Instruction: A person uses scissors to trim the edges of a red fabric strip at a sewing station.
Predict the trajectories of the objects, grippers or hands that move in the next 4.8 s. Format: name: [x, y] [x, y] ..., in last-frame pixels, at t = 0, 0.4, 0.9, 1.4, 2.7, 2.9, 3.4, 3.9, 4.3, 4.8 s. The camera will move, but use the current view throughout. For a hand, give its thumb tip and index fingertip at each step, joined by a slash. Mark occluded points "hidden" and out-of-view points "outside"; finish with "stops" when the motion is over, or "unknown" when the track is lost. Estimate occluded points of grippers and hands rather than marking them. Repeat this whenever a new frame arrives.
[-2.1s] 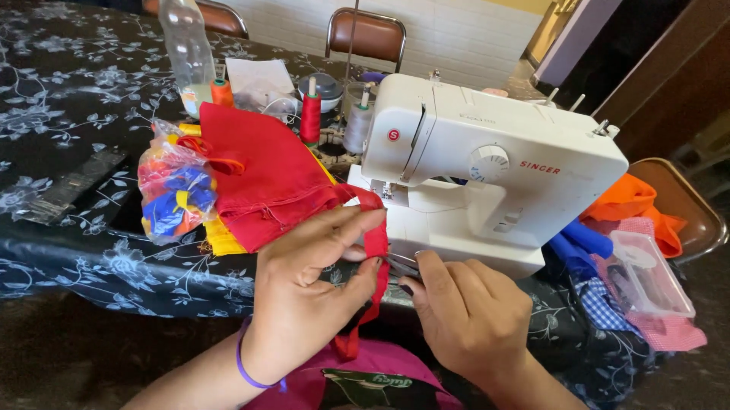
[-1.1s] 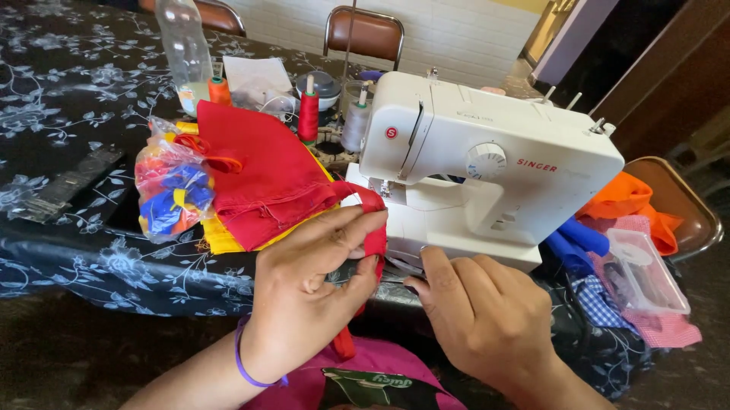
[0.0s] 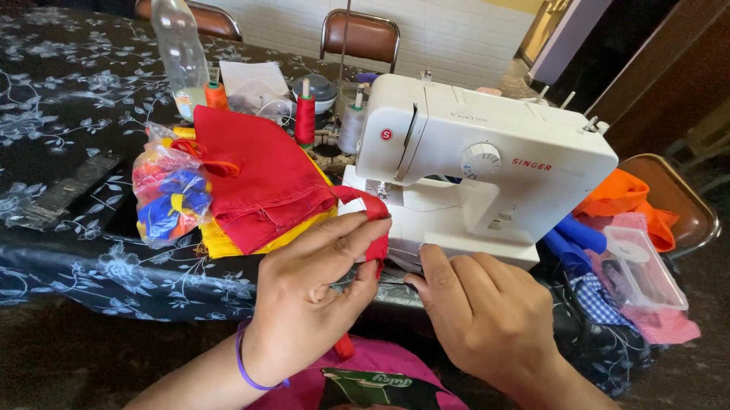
red fabric strip: [378, 243] [378, 243] [379, 244] [379, 245] [379, 243] [381, 246] [379, 246] [377, 230] stops
yellow thread snips: [405, 265] [405, 265] [418, 256] [409, 260] [409, 262] [410, 261] [417, 284] [411, 285] stops
left hand: [367, 257]/[384, 224] [368, 254]/[384, 224] [370, 258]/[387, 226] [372, 259]/[385, 225] [375, 262]/[379, 223] [377, 261]/[383, 226] [376, 262]/[379, 227] [372, 262]/[380, 242] [378, 267]/[388, 248] [378, 263]/[387, 248]
right hand: [414, 280]/[428, 250] [411, 282]/[430, 252] [422, 274]/[439, 249] [413, 283]/[429, 252] [408, 286]/[430, 251] [411, 281]/[428, 251] [437, 295]/[404, 298] [426, 286]/[394, 303] stops

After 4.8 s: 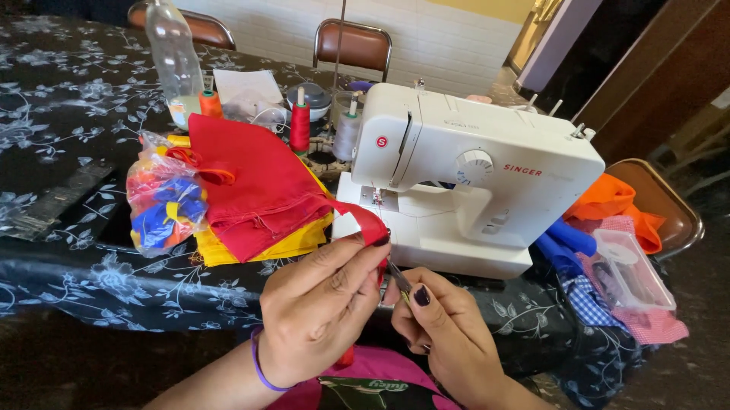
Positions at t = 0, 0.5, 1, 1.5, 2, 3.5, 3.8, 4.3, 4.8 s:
red fabric strip: [372, 229] [373, 230] [375, 234] [373, 233] [372, 233] [311, 204] [293, 197] [315, 234] [387, 261]
yellow thread snips: [403, 285] [402, 284] [402, 282] [401, 283] [397, 277] [402, 301] [434, 292] [488, 251] [440, 198]
left hand: [372, 264]/[381, 249] [375, 265]/[383, 250] [372, 271]/[380, 251] [371, 270]/[379, 250] [371, 269]/[378, 249] [258, 113]/[233, 82] [206, 99]/[172, 72] [196, 186]/[172, 159] [370, 273]/[377, 213]
right hand: [416, 286]/[386, 304] [415, 286]/[387, 305] [415, 286]/[399, 310] [413, 286]/[389, 302] [412, 282]/[394, 304] [389, 315]/[381, 321] [416, 307]/[422, 315] [474, 258]/[466, 254] [428, 198]/[419, 194]

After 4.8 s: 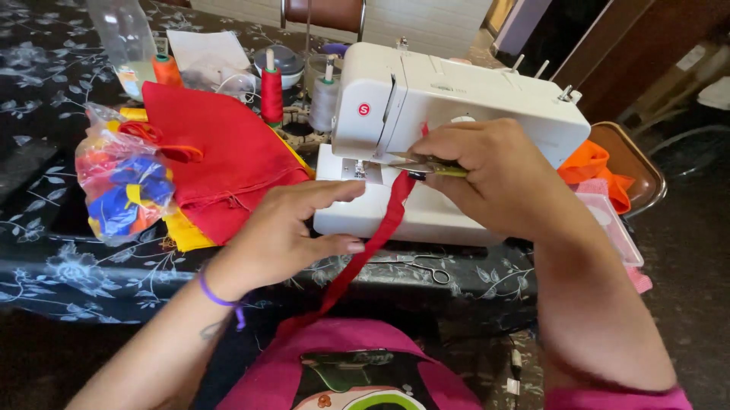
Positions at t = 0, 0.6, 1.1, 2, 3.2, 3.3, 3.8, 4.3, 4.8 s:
red fabric strip: [379, 237] [382, 207] [345, 210] [319, 229] [320, 210] [321, 212] [361, 281] [326, 270] [299, 226]
yellow thread snips: [433, 167] [423, 95] [443, 189] [458, 261] [482, 262] stops
left hand: [360, 250]/[365, 186] [378, 248]/[387, 230] [348, 231]/[336, 149] [320, 183]/[313, 172] [231, 130]/[226, 96] [223, 134]/[217, 99] [368, 253]/[377, 227] [199, 188]/[181, 160] [294, 244]/[287, 239]
right hand: [420, 168]/[410, 164] [420, 101]/[412, 104] [406, 214]/[392, 219] [465, 270]/[461, 254] [413, 307]/[405, 308] [443, 306]/[438, 301] [373, 301]/[378, 259] [327, 275]/[329, 283] [296, 244]/[293, 238]

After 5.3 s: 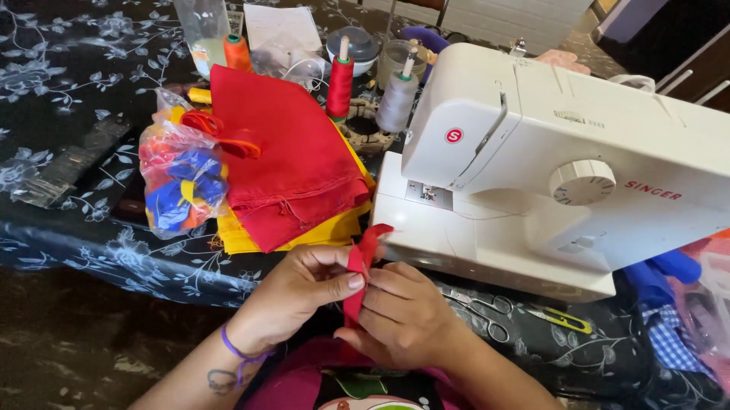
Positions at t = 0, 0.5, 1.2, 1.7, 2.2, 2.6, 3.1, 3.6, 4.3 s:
red fabric strip: [357, 279] [353, 273] [358, 239] [366, 215] [360, 216] [357, 222] [379, 289] [384, 286] [367, 288]
silver metal scissors: [477, 307] [477, 307] [477, 307] [477, 307] [477, 307] [477, 307] [477, 307] [477, 307] [450, 297]
left hand: [365, 281]/[371, 277] [360, 234]/[367, 227] [344, 140]/[352, 128] [321, 124]/[332, 110] [307, 135]/[300, 84] [298, 134]/[275, 89] [378, 318]/[371, 302] [384, 307]/[381, 259] [362, 291]/[364, 193]
right hand: [336, 329]/[351, 311] [359, 333]/[355, 327] [384, 353]/[370, 344] [409, 315]/[403, 312] [414, 315]/[413, 304] [409, 321]/[420, 313] [404, 313]/[413, 303] [432, 321]/[425, 312] [485, 341]/[470, 313]

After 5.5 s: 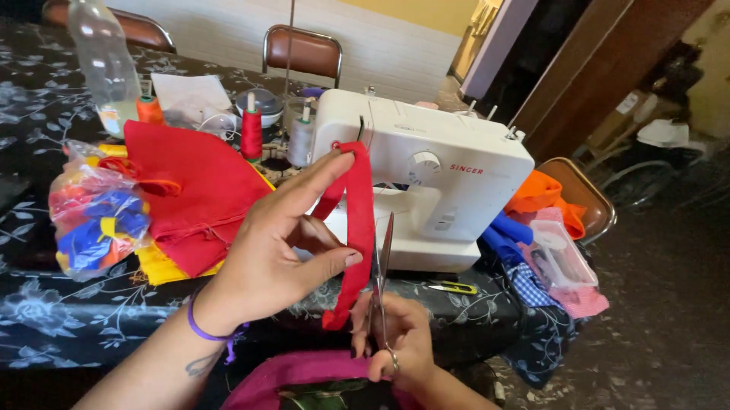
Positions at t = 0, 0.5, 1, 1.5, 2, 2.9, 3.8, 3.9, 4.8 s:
red fabric strip: [359, 216] [368, 226] [365, 230] [362, 232] [369, 234] [367, 241] [380, 253] stops
silver metal scissors: [380, 290] [375, 291] [372, 286] [370, 286] [373, 290] [372, 307] [379, 305] [380, 297] [378, 305]
left hand: [355, 255]/[351, 160] [357, 270]/[364, 190] [359, 274]/[360, 194] [354, 250]/[359, 212] [363, 262]/[366, 212] [364, 264]/[363, 207] [374, 285]/[377, 225] [374, 289]/[375, 223] [369, 283]/[374, 230]
right hand: [379, 378]/[356, 322] [342, 342]/[354, 316] [338, 332]/[351, 316] [350, 363]/[350, 320] [345, 354]/[358, 330] [354, 372]/[350, 334] [348, 348]/[361, 331] [350, 351]/[360, 340] [351, 369]/[358, 340]

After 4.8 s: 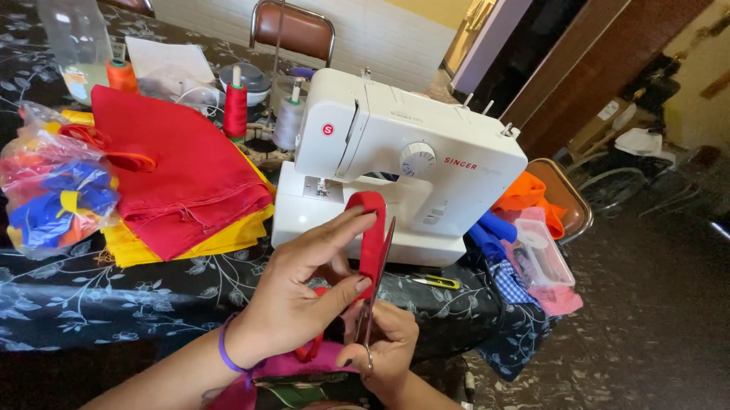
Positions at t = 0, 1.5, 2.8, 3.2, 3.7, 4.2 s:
red fabric strip: [372, 245] [380, 247] [370, 247] [381, 260] [380, 259] [325, 234]
silver metal scissors: [373, 298] [379, 298] [373, 304] [378, 303] [372, 307] [378, 272]
left hand: [361, 275]/[371, 219] [367, 286]/[378, 237] [365, 271]/[368, 217] [370, 289]/[387, 233] [370, 294]/[385, 237] [335, 218]/[336, 158]
right hand: [339, 363]/[345, 332] [342, 361]/[351, 339] [343, 377]/[343, 340] [347, 361]/[353, 341] [345, 334]/[360, 332] [357, 307]/[374, 277]

